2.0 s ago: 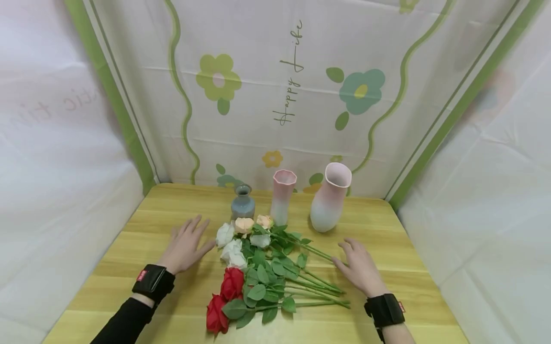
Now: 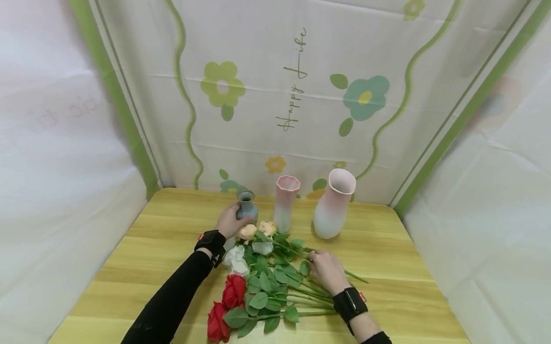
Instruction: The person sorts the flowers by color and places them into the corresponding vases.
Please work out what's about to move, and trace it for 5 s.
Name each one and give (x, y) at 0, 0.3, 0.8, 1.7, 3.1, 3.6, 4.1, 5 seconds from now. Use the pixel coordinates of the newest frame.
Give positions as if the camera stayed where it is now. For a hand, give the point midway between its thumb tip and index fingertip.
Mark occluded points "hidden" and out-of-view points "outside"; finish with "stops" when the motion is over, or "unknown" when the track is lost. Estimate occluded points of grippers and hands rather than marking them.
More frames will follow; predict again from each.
peach rose: (248, 232) (247, 235) (252, 236) (266, 195) (382, 161) (403, 184) (374, 173) (327, 155)
right hand: (309, 264) (312, 263) (322, 257) (321, 241) (319, 225) (315, 209) unknown

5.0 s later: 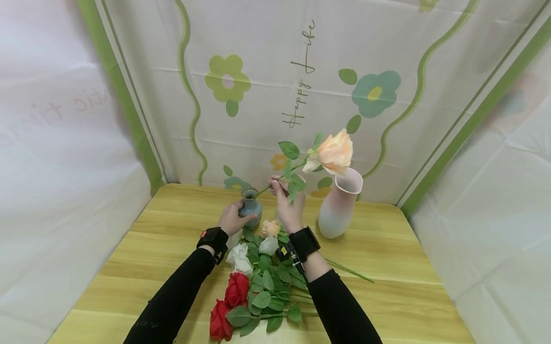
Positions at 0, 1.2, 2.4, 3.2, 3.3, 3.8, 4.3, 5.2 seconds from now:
peach rose: (334, 153) (234, 157) stops
right hand: (272, 181) (248, 194) (282, 220) (301, 229) (302, 231) (307, 235) (312, 240) (316, 253)

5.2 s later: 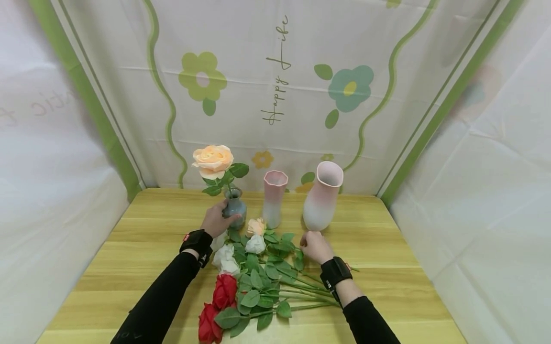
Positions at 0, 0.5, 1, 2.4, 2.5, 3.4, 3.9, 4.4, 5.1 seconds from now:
peach rose: (257, 226) (257, 226) (255, 227) (255, 196) (259, 191) (320, 146) (360, 149) (364, 135) (368, 154)
right hand: (301, 248) (304, 252) (306, 253) (306, 231) (306, 230) (309, 217) (305, 206) (302, 186) (288, 180)

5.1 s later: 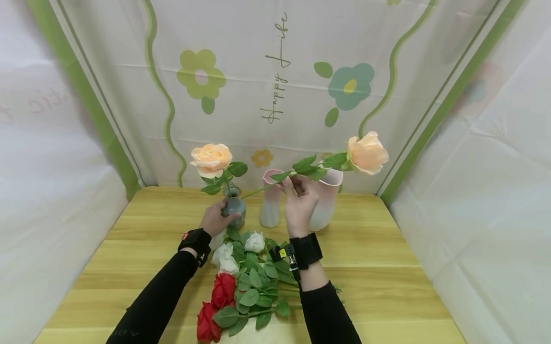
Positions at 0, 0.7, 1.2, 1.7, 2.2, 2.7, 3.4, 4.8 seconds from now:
peach rose: (368, 153) (318, 146) (274, 147) (242, 168) (233, 163) (247, 161) stops
left hand: (232, 206) (232, 206) (232, 206) (232, 206) (232, 206) (231, 206) (230, 208) (270, 192)
right hand: (287, 179) (258, 183) (238, 184) (230, 193) (230, 193) (248, 208) (277, 236) (289, 266)

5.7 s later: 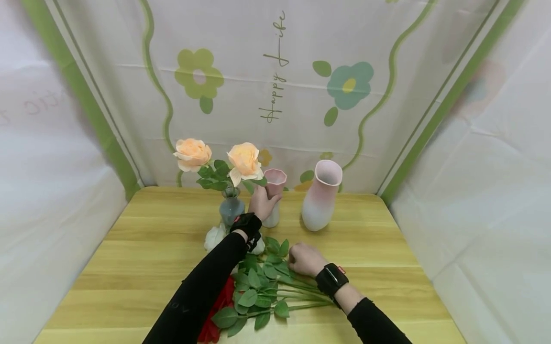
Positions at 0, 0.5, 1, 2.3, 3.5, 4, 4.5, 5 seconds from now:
white rose: (258, 246) (258, 245) (261, 243) (275, 236) (364, 181) (404, 184) (417, 190) (403, 180)
right hand: (292, 268) (294, 267) (296, 266) (324, 250) (332, 218) (336, 202) (340, 191) (329, 179)

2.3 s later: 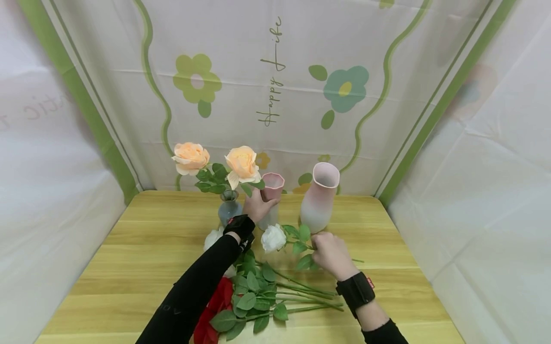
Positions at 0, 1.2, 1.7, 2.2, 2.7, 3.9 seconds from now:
white rose: (273, 238) (361, 183) (399, 185) (412, 191) (398, 182) (299, 138)
right hand: (322, 251) (329, 219) (333, 203) (336, 192) (326, 181) (279, 173)

